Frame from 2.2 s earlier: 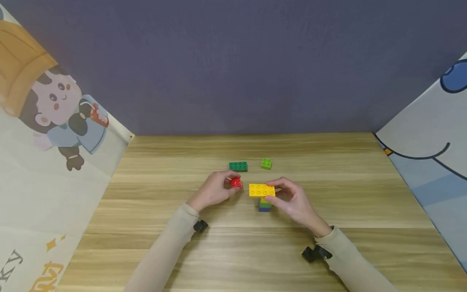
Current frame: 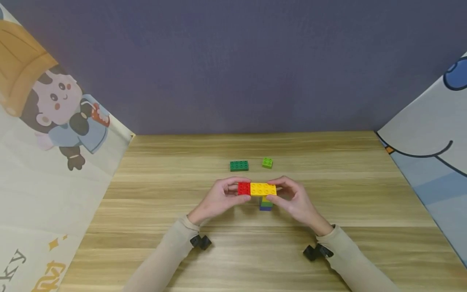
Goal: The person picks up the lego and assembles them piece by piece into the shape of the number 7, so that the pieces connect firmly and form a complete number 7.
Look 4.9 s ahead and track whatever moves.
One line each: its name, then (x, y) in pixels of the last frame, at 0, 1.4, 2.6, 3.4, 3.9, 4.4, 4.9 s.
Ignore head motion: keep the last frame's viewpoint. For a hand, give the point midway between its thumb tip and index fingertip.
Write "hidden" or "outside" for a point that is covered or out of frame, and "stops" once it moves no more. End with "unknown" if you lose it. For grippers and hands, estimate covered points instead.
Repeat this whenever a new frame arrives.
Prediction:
right hand: (270, 192) (270, 191) (274, 171) (256, 166) (249, 165) stops

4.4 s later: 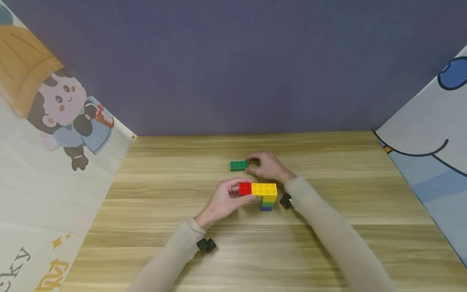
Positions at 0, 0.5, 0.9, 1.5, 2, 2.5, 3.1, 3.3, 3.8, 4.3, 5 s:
long dark green brick: (239, 165) (239, 166) (241, 164) (245, 157) (248, 149) (246, 152) (248, 158) (250, 162) (254, 174) (254, 181) (255, 182)
right hand: (247, 165) (247, 165) (248, 165) (253, 158) (258, 152) (256, 154) (260, 162) (262, 166) (266, 177) (266, 184) (268, 186)

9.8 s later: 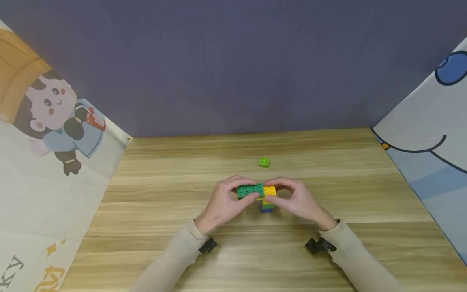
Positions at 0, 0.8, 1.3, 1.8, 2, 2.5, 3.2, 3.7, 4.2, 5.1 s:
right hand: (268, 194) (268, 191) (271, 179) (271, 172) (270, 171) (269, 170) (270, 161) stops

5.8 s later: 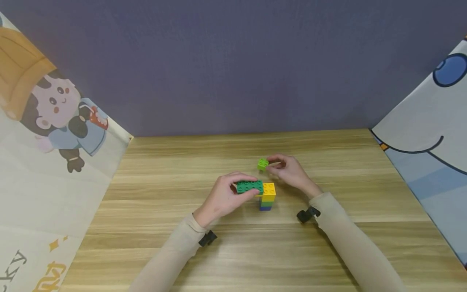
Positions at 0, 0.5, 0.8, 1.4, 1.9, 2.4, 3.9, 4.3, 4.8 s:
small lime green brick: (263, 164) (264, 166) (265, 166) (267, 168) (270, 171) (271, 180) (270, 186) stops
left hand: (260, 188) (260, 188) (261, 188) (261, 188) (262, 188) (261, 188) (260, 190) (250, 191) (246, 194)
right hand: (269, 164) (270, 167) (271, 168) (274, 168) (277, 171) (279, 180) (275, 190) stops

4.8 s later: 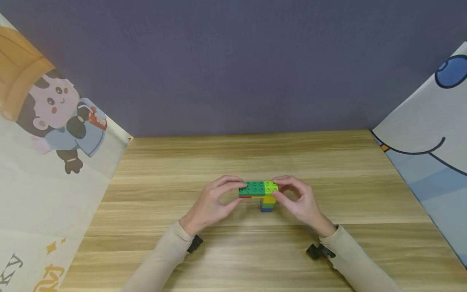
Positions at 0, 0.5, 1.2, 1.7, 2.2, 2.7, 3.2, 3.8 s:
small red brick: (245, 197) (244, 197) (243, 186) (242, 178) stops
long dark green brick: (252, 189) (251, 189) (250, 177) (248, 171) stops
small lime green brick: (271, 187) (270, 188) (268, 177) (264, 170) stops
left hand: (246, 195) (245, 194) (244, 182) (243, 174) (242, 173) (242, 173) stops
right hand: (277, 192) (278, 194) (275, 192) (271, 189) stops

